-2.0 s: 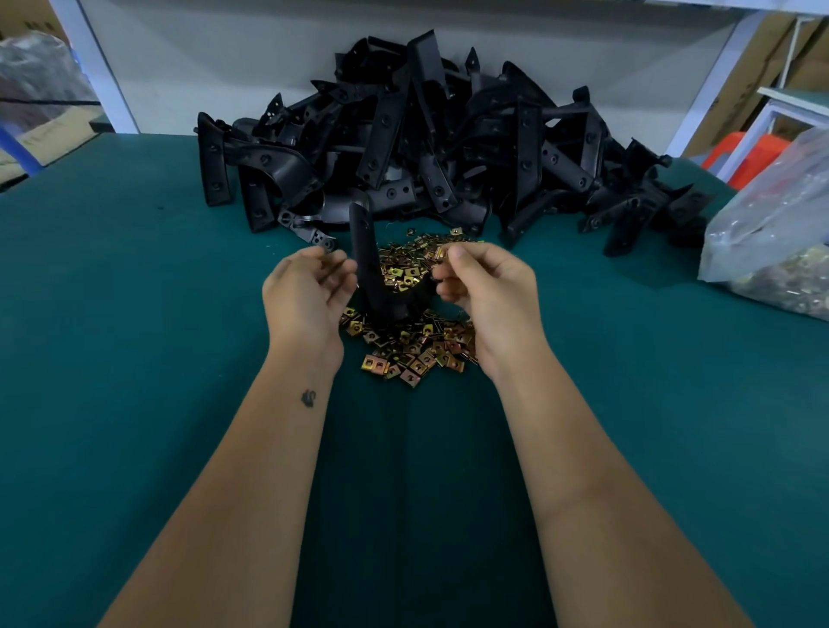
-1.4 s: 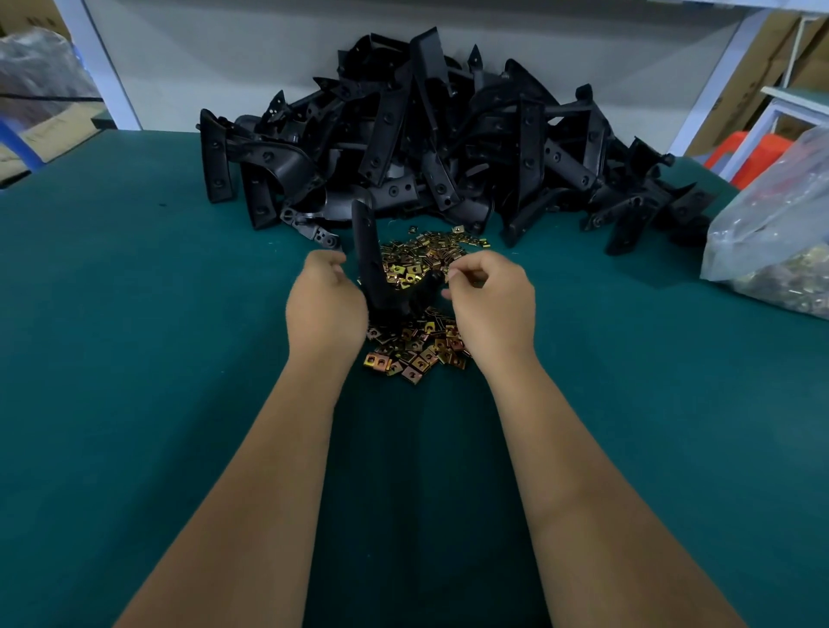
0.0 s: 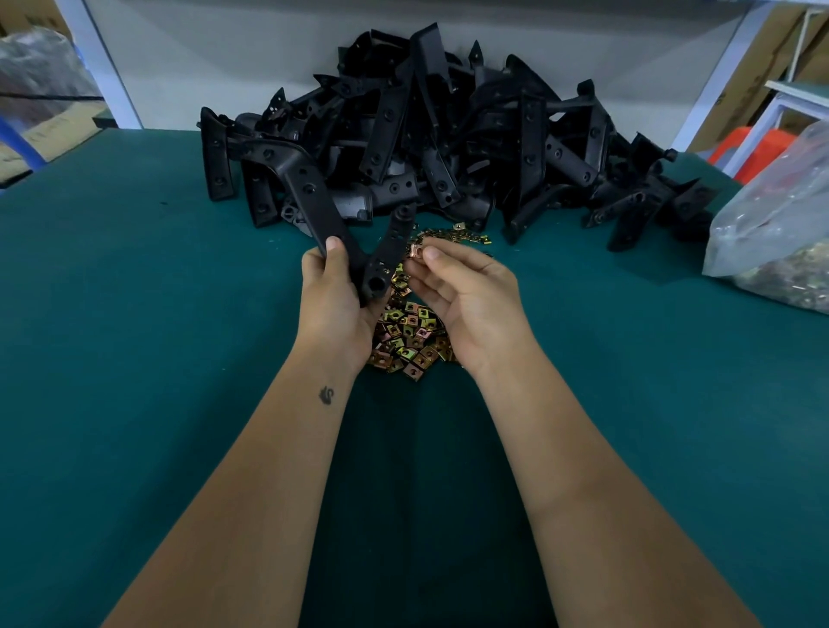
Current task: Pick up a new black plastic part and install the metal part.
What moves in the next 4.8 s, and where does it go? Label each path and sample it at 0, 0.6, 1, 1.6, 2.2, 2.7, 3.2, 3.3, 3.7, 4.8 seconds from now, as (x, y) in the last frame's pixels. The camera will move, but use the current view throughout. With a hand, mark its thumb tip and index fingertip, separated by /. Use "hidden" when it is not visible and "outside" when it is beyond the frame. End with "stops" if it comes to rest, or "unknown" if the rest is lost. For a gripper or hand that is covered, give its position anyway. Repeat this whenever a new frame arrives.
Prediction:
black angled plastic bracket: (337, 236) (350, 231) (346, 228) (347, 228) (345, 227) (350, 227) (353, 226) (353, 228) (349, 232) (341, 235)
left hand: (332, 237)/(350, 247) (349, 232)/(364, 245) (351, 232)/(361, 241) (353, 232)/(363, 238) (349, 231)/(359, 242) (355, 230)/(364, 238) (362, 229)/(370, 240) (361, 230)/(365, 244) (357, 238)/(348, 261) (344, 237)/(355, 264)
right hand: (421, 259)/(419, 245) (428, 253)/(431, 248) (427, 254)/(430, 248) (426, 254)/(429, 249) (419, 260)/(424, 251) (421, 260)/(435, 243) (420, 262)/(432, 238) (419, 262)/(432, 237) (414, 269)/(434, 240) (431, 237)/(410, 242)

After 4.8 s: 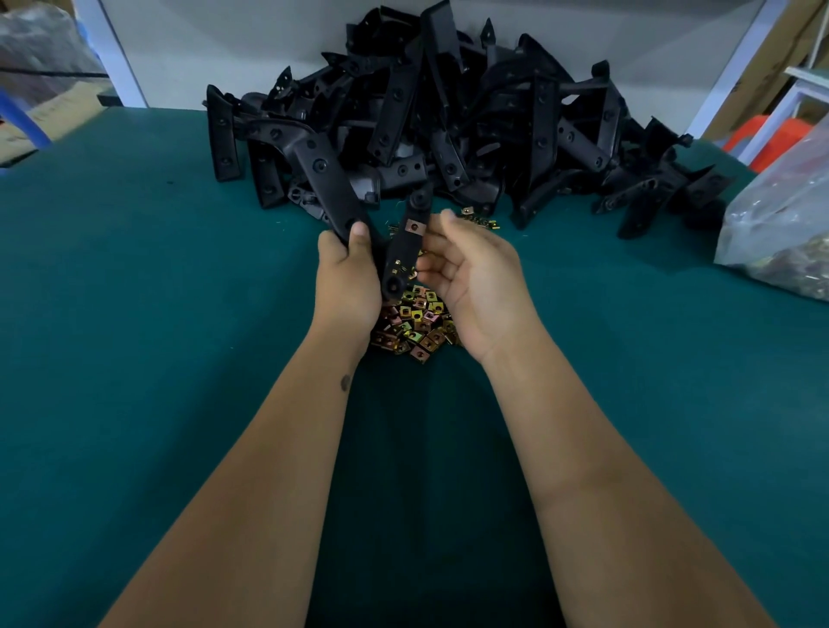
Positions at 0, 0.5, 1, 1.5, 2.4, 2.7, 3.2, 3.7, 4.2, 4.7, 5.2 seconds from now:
black angled plastic bracket: (350, 215) (342, 231) (351, 231) (333, 209) (355, 222) (358, 222) (359, 223) (358, 221) (362, 220) (366, 221) (372, 222)
copper-coloured metal clip: (414, 227) (338, 190) (350, 192) (362, 193) (406, 189) (411, 193) (411, 196) (412, 198) (419, 204) (426, 209) (432, 224)
yellow brass metal clip: hidden hidden hidden hidden (429, 233) (429, 232) (424, 237) (423, 241) (427, 245) (427, 250) (425, 262)
left hand: (352, 218)/(362, 245) (349, 240)/(360, 246) (369, 233)/(376, 238) (329, 222)/(374, 208) (382, 244)/(373, 224) (389, 244)/(379, 221) (392, 228)/(380, 225) (394, 231)/(379, 225) (401, 235)/(380, 222) (401, 235)/(385, 222) (404, 242)/(385, 227)
right hand: (440, 218)/(419, 223) (410, 242)/(399, 239) (385, 268)/(389, 254) (405, 264)/(405, 251) (432, 236)/(436, 223) (434, 239)/(431, 224) (426, 245)/(425, 233) (424, 248)/(425, 238) (423, 248)/(433, 227) (423, 253)/(432, 228) (423, 265)/(442, 248)

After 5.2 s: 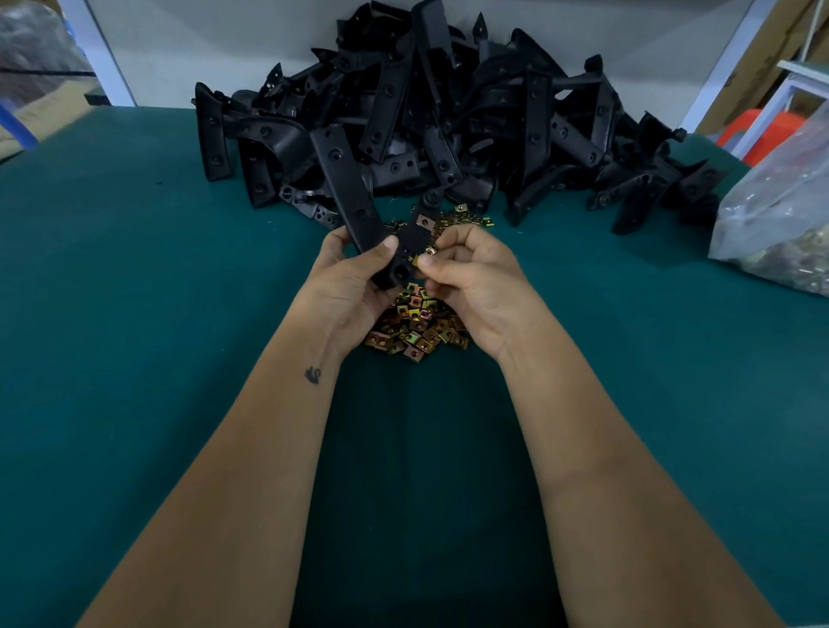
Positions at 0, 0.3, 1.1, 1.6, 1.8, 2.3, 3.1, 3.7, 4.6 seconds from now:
black angled plastic bracket: (364, 220) (370, 219) (371, 213) (323, 233) (327, 233) (333, 240) (321, 245) (330, 241) (335, 232)
copper-coloured metal clip: (425, 221) (430, 219) (434, 206) (378, 182) (386, 183) (392, 188) (368, 192) (388, 202) (394, 175)
yellow brass metal clip: (418, 260) (421, 259) (414, 235) (409, 220) (412, 221) (421, 226) (395, 236) (406, 250) (422, 216)
left hand: (397, 241)/(378, 226) (400, 238)/(383, 223) (402, 229)/(383, 220) (381, 225)/(380, 213) (387, 225)/(391, 213) (382, 223)/(403, 215) (353, 215)/(397, 211) (370, 218)/(408, 224) (370, 205)/(406, 208)
right hand: (416, 263)/(435, 246) (417, 264)/(441, 243) (421, 249)/(442, 225) (440, 218)/(417, 228) (408, 217)/(411, 224) (394, 229)/(408, 223) (365, 244)/(407, 244) (372, 246)/(399, 220) (393, 231)/(402, 225)

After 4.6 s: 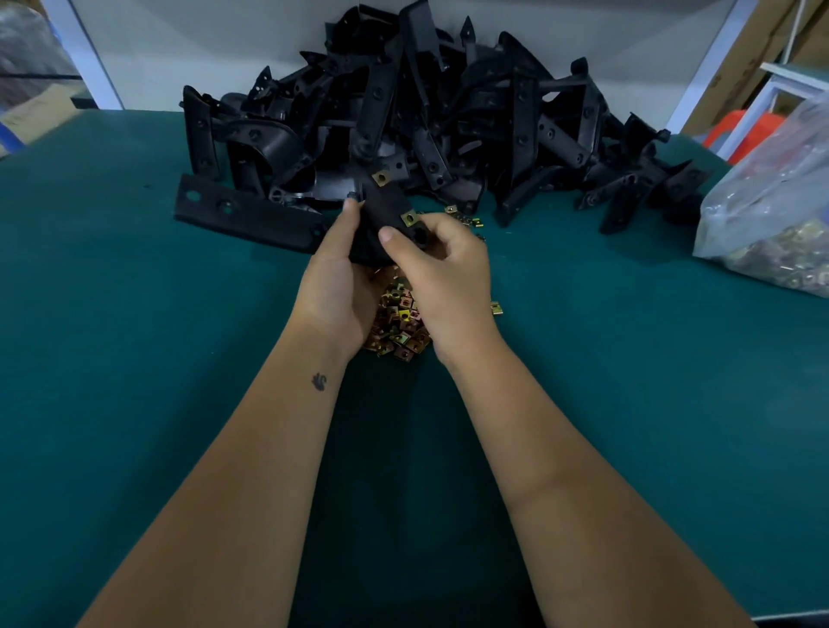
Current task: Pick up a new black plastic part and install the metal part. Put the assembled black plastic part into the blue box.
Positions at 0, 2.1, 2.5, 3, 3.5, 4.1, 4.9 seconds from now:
black angled plastic bracket: (523, 192) (523, 192) (523, 192) (523, 192) (523, 192) (557, 189) (337, 199)
left hand: (359, 207)/(395, 210) outside outside (505, 235)/(537, 249) (396, 269)/(389, 255) (381, 241)/(411, 239) (365, 213)/(372, 195)
right hand: (381, 232)/(391, 227) outside unknown

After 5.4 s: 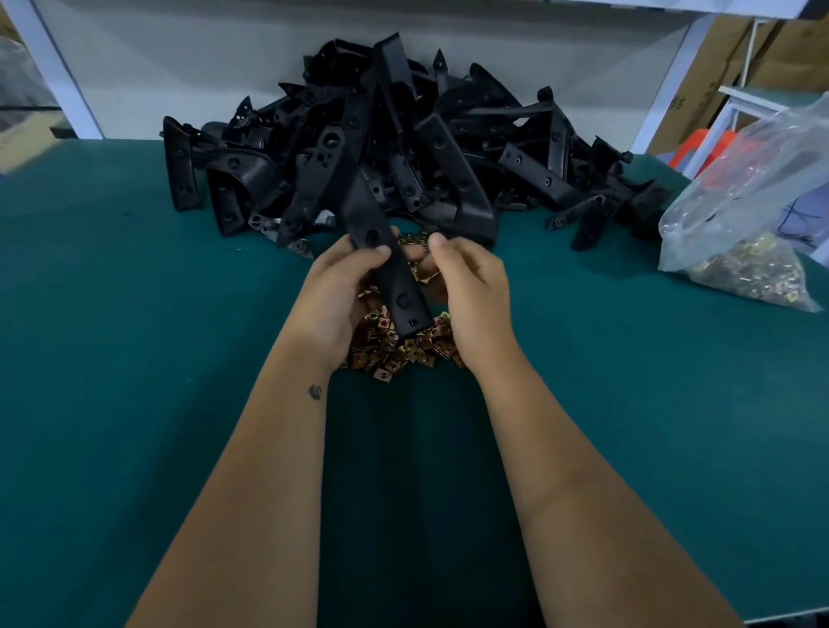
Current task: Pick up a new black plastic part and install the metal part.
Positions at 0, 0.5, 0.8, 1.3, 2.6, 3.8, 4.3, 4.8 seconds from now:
black angled plastic bracket: (364, 215) (416, 221) (458, 265) (302, 217) (336, 232) (362, 238) stops
left hand: (383, 249)/(399, 234) (324, 229)/(344, 200) (360, 215)/(408, 263) (318, 253)/(317, 222) (363, 237)/(353, 237) (395, 253)/(383, 242) stops
right hand: (431, 238)/(417, 268) (476, 230)/(481, 234) (525, 215)/(513, 226) (476, 244)/(461, 246) (412, 268)/(412, 259) (429, 256)/(436, 244) (433, 254)/(435, 244) (426, 262)/(428, 251)

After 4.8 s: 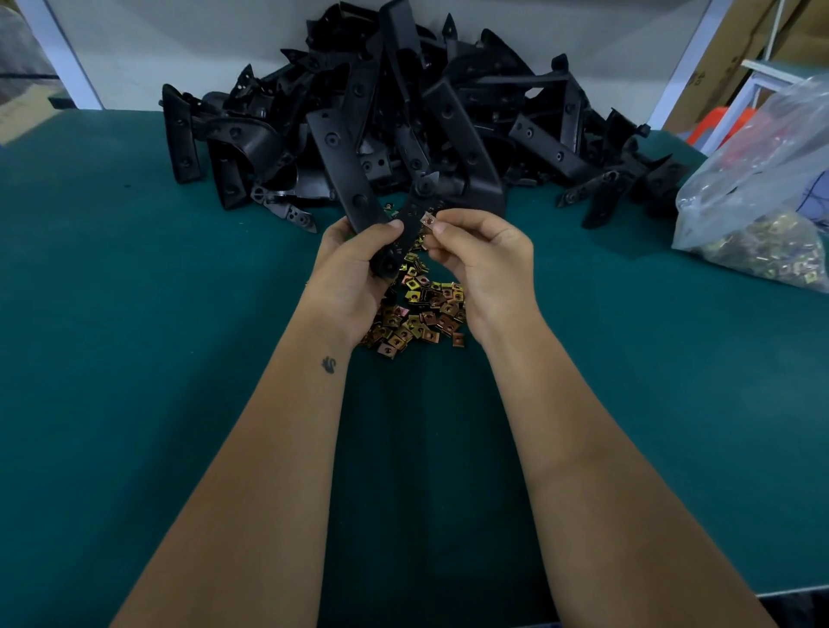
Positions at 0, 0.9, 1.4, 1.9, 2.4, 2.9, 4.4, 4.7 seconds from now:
black angled plastic bracket: (364, 210) (382, 205) (391, 208) (325, 198) (330, 204) (342, 204) (323, 207) (328, 199)
copper-coloured metal clip: (429, 220) (443, 220) (414, 204) (385, 189) (389, 197) (397, 187) (362, 178) (375, 186)
small brass metal clip: hidden hidden hidden hidden hidden (420, 235) (405, 222) (407, 235)
left hand: (400, 226)/(384, 215) (419, 230)/(395, 206) (429, 243)/(404, 205) (372, 212)/(347, 196) (376, 216)/(348, 203) (379, 216)/(363, 200) (393, 214)/(351, 206) (403, 233)/(356, 208)
right hand: (433, 236)/(435, 224) (442, 225)/(458, 208) (441, 233)/(457, 208) (447, 247)/(436, 256) (410, 280)/(403, 275) (426, 236)/(420, 227) (408, 235)/(408, 221) (410, 233)/(407, 228)

